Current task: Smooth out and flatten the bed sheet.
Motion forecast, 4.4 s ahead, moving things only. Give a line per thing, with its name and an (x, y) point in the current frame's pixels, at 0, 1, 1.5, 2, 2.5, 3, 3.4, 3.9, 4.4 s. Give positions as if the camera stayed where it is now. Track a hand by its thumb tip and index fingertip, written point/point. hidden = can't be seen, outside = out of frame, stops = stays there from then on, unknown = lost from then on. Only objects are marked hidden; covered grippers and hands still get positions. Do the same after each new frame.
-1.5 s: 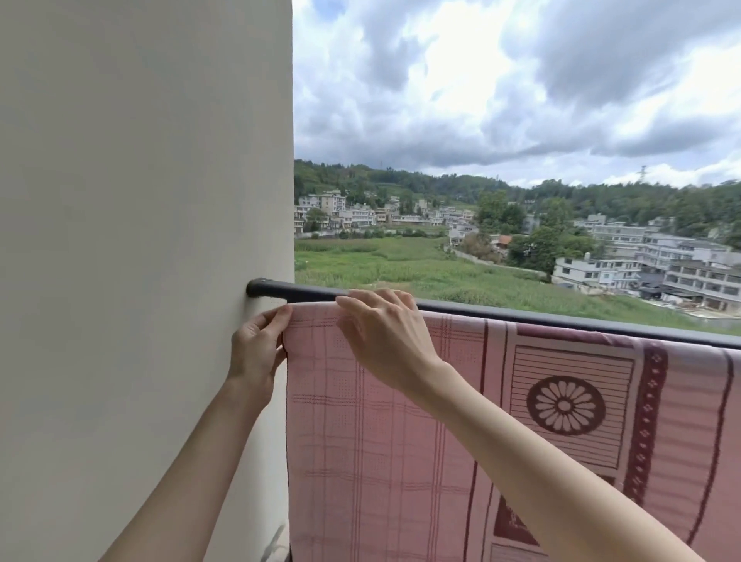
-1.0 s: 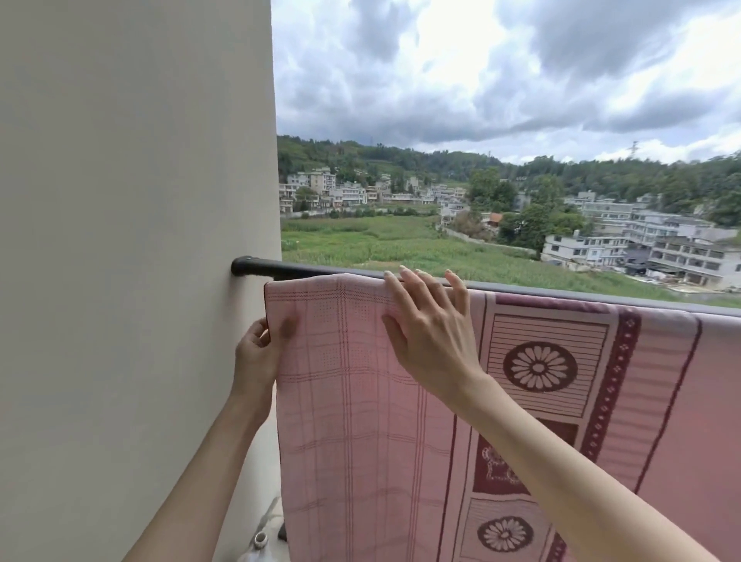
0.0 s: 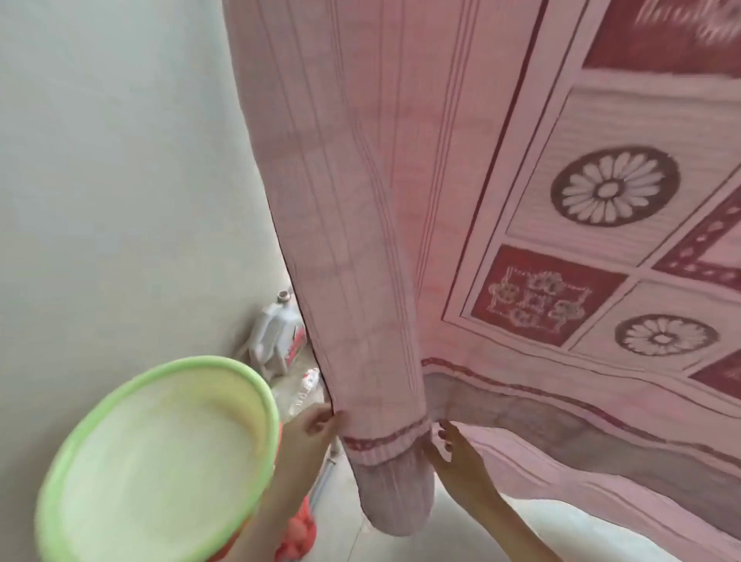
pink patterned bed sheet: (509, 232) (449, 392) (451, 383) (453, 400) (459, 418) (471, 381) (467, 409) (471, 415) (489, 412)
left hand: (348, 411)/(342, 424) (345, 440)/(346, 447) (355, 462)/(350, 478) (369, 463)/(367, 470) (391, 487)/(396, 480) (380, 398)/(369, 389) (393, 453)/(420, 438) (384, 448)/(409, 455) (374, 429)/(372, 433)
right hand: (422, 435)/(440, 412) (416, 444)/(417, 452) (420, 464)/(418, 468) (405, 467)/(396, 488) (412, 451)/(414, 476) (438, 450)/(437, 472) (407, 465)/(404, 456) (416, 456)/(415, 468) (442, 462)/(438, 473)

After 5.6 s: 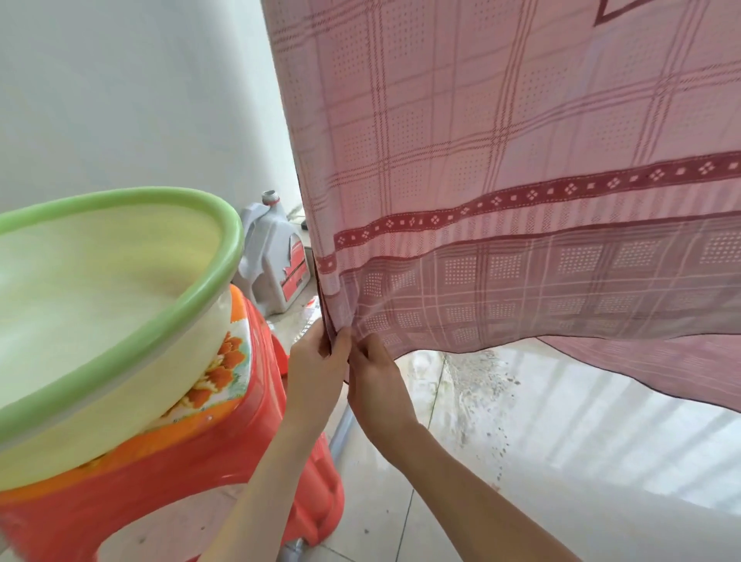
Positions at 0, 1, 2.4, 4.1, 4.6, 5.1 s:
pink patterned bed sheet: (509, 180) (516, 196) (491, 208) (469, 220) (507, 236) (584, 232)
left hand: (343, 325)/(341, 343) (310, 302)/(323, 293) (309, 325)/(314, 322) unknown
right hand: (363, 381)/(345, 347) (556, 312)/(571, 302) (522, 324)/(525, 320) (542, 345)/(544, 344) (537, 344)/(540, 342) (538, 373)/(542, 361)

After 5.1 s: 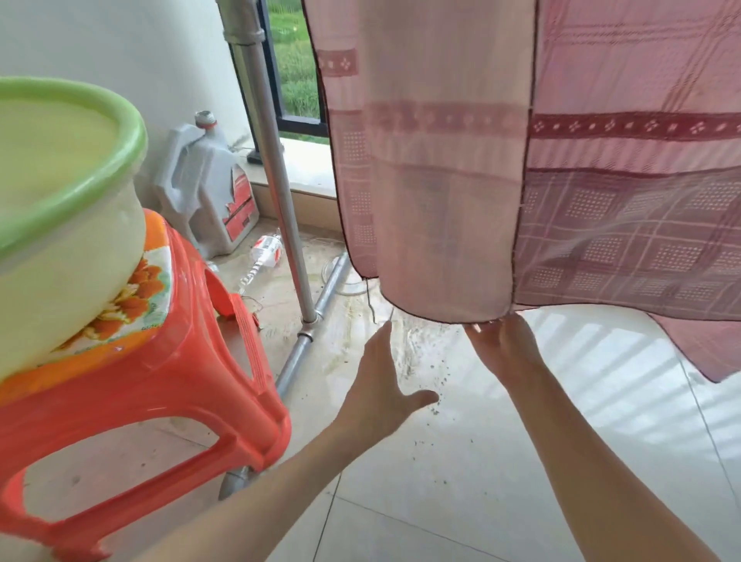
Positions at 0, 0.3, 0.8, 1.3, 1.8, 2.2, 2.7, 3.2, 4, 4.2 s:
pink patterned bed sheet: (533, 156) (593, 144) (634, 154) (656, 157) (692, 166) (713, 159) outside outside outside outside
left hand: (439, 387)/(384, 316) (459, 292)/(450, 309) (448, 282)/(451, 276) (509, 283)/(510, 277) (512, 286)/(510, 280) (510, 280)/(511, 271) (691, 291)/(698, 278) (685, 288)/(679, 279) (668, 288)/(664, 277) (657, 283)/(651, 271)
right hand: (477, 304)/(481, 290) (482, 303)/(484, 295) (704, 297)/(671, 299) (730, 313)/(722, 305) (685, 316)/(693, 310) outside outside outside outside outside

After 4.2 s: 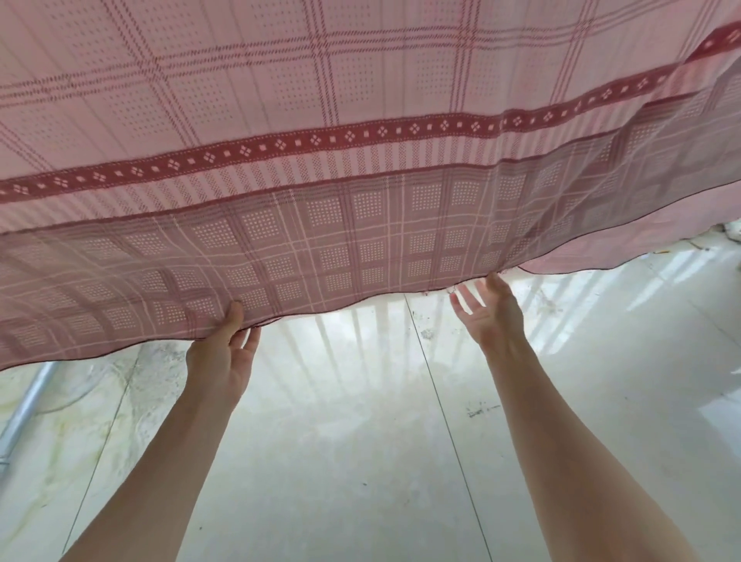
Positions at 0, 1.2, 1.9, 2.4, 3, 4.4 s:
pink patterned bed sheet: (359, 156) (344, 150) (430, 121) (646, 83) (624, 81) (595, 86)
left hand: (244, 306)/(231, 297) (227, 304)/(216, 297) (398, 292)/(400, 284) (509, 272)/(508, 264) (510, 263)/(488, 261) (511, 276)/(517, 267)
right hand: (481, 273)/(480, 271) (509, 264)/(497, 259) (515, 281)/(512, 275) outside outside (704, 223)/(646, 232)

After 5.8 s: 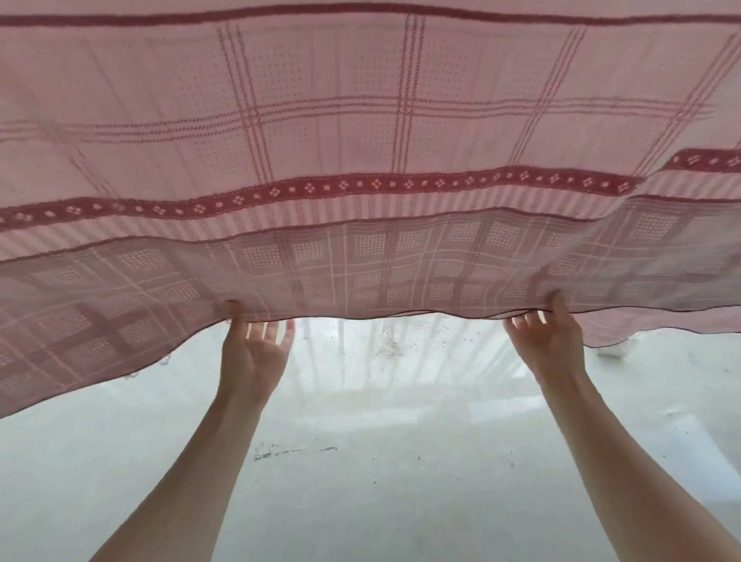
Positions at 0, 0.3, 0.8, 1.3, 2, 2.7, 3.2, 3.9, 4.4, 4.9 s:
pink patterned bed sheet: (370, 168) (480, 155) (627, 174) (635, 171) (594, 175) (628, 162) (664, 163) (666, 168) (677, 151) outside
left hand: (245, 296)/(259, 291) (471, 305)/(457, 292) (504, 306)/(505, 303) (499, 307)/(502, 302) (488, 296)/(491, 290) (524, 323)/(526, 315) (522, 323)/(523, 311) (661, 293)/(631, 280) (614, 261)/(618, 258) outside
right hand: (542, 286)/(536, 285) (561, 292)/(552, 290) (677, 306)/(629, 321) (706, 259)/(686, 262) (642, 285)/(639, 282) outside/(718, 266) outside (691, 289)/(692, 282) outside outside

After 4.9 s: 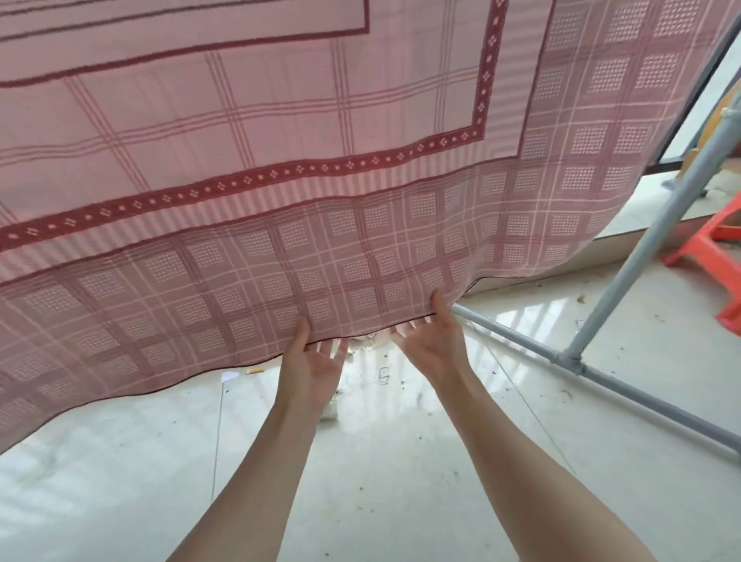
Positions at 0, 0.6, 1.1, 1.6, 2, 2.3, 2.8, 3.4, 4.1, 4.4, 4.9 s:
pink patterned bed sheet: (313, 174) (307, 174) (341, 180) (382, 165) (397, 161) (426, 163) (428, 161) (433, 181) (439, 175) (439, 24) (439, 24)
left hand: (310, 314)/(317, 307) (280, 315)/(270, 306) (320, 317)/(325, 321) (385, 307)/(381, 309) (554, 262)/(552, 276) (585, 274)/(584, 300) (563, 269)/(559, 267) (567, 286)/(561, 285) (544, 311)/(543, 316) (651, 263)/(592, 245) unknown
right hand: (429, 291)/(410, 287) (490, 266)/(464, 268) (545, 292)/(548, 279) (590, 279)/(596, 259) (582, 270)/(586, 261) (585, 284)/(588, 272) (592, 271)/(586, 268) (593, 270)/(584, 269) (604, 288)/(604, 288) (680, 245)/(692, 237) unknown

